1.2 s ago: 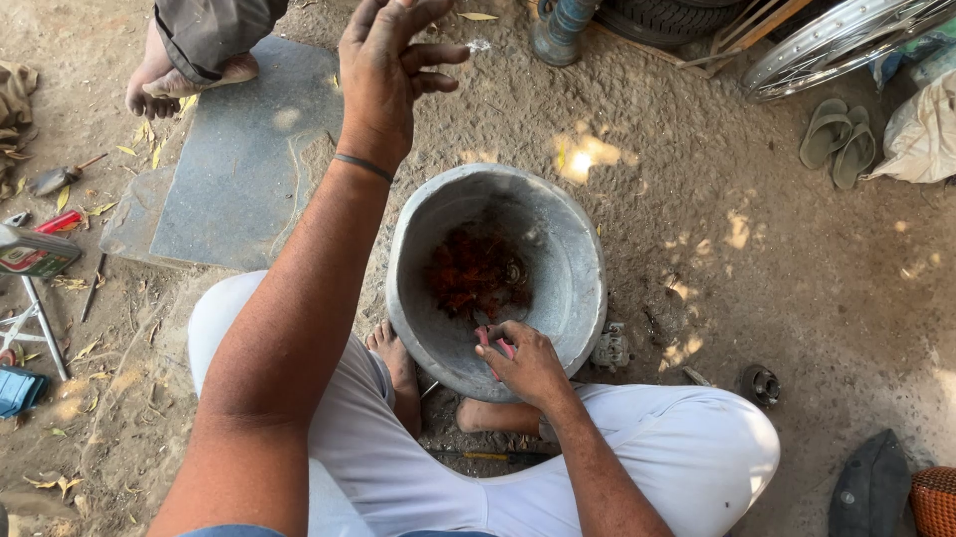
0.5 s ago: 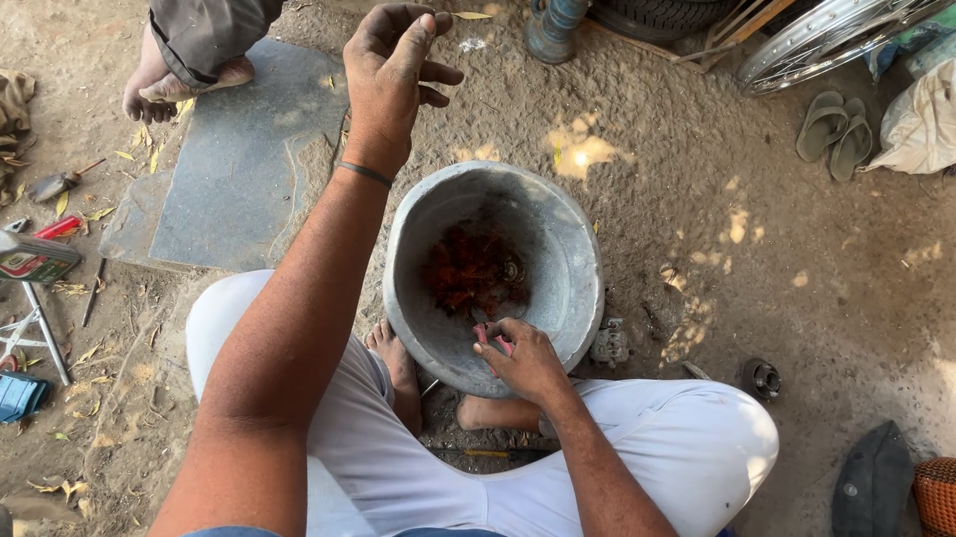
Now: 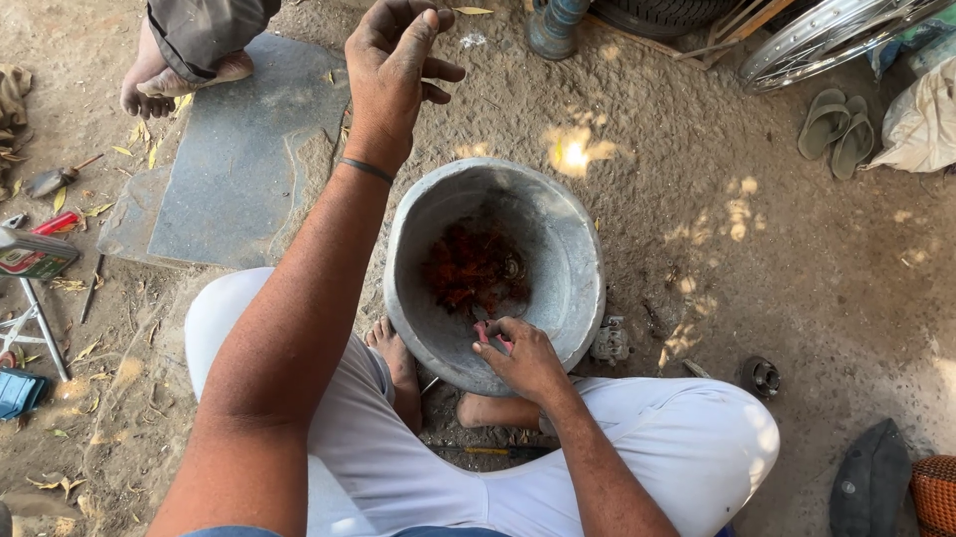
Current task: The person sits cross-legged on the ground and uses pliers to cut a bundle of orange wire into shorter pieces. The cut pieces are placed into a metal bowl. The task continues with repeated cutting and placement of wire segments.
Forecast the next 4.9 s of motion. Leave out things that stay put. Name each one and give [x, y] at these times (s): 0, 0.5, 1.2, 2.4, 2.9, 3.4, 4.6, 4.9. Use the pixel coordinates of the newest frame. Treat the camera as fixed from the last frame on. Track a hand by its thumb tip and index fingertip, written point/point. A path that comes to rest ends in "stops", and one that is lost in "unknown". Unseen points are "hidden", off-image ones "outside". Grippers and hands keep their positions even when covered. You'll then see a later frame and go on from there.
red-handled pliers: [490, 331] [488, 330] [488, 331] [488, 338] [488, 338] [488, 325] [574, 292] [585, 296]
right hand: [476, 349]/[489, 338] [475, 350]/[488, 338] [473, 352]/[487, 340] [496, 337]/[512, 331] [494, 330]/[508, 324] [483, 348]/[505, 336] [587, 354]/[574, 347] [593, 354]/[583, 347]

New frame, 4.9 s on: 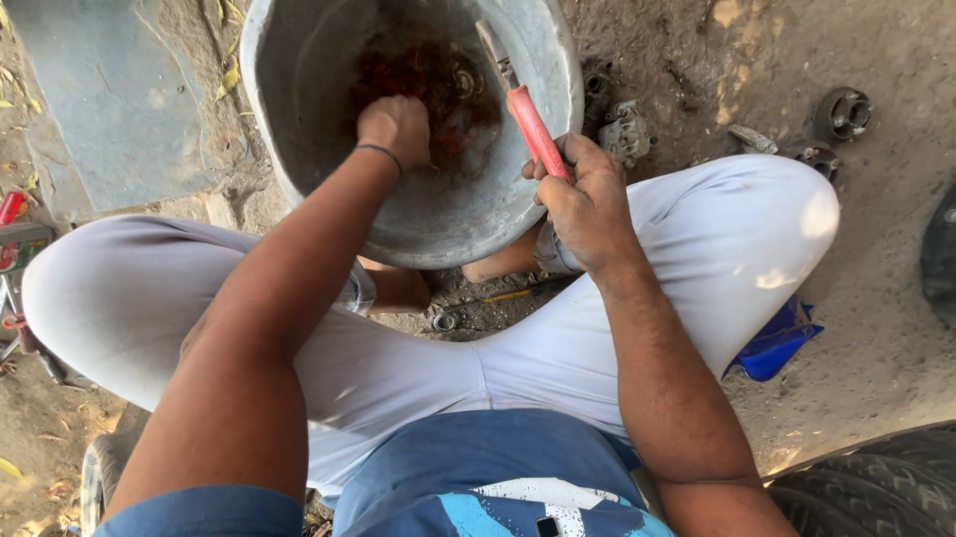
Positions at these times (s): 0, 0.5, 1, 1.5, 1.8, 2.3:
red-handled pliers: [521, 106] [526, 107] [504, 3] [524, 5] [524, 17] [527, 30]
small orange wire coil: hidden [429, 114] [436, 73] [478, 76] [496, 67] [507, 63]
left hand: [415, 139]/[407, 131] [408, 109]/[414, 94] [443, 109]/[445, 66] [474, 114]/[478, 74] [471, 81]/[471, 46] [481, 91]/[467, 82]
right hand: [551, 184]/[537, 178] [552, 193]/[541, 185] [478, 111]/[486, 63] [509, 81]/[504, 80] [503, 93]/[505, 87] [508, 92]/[506, 93]

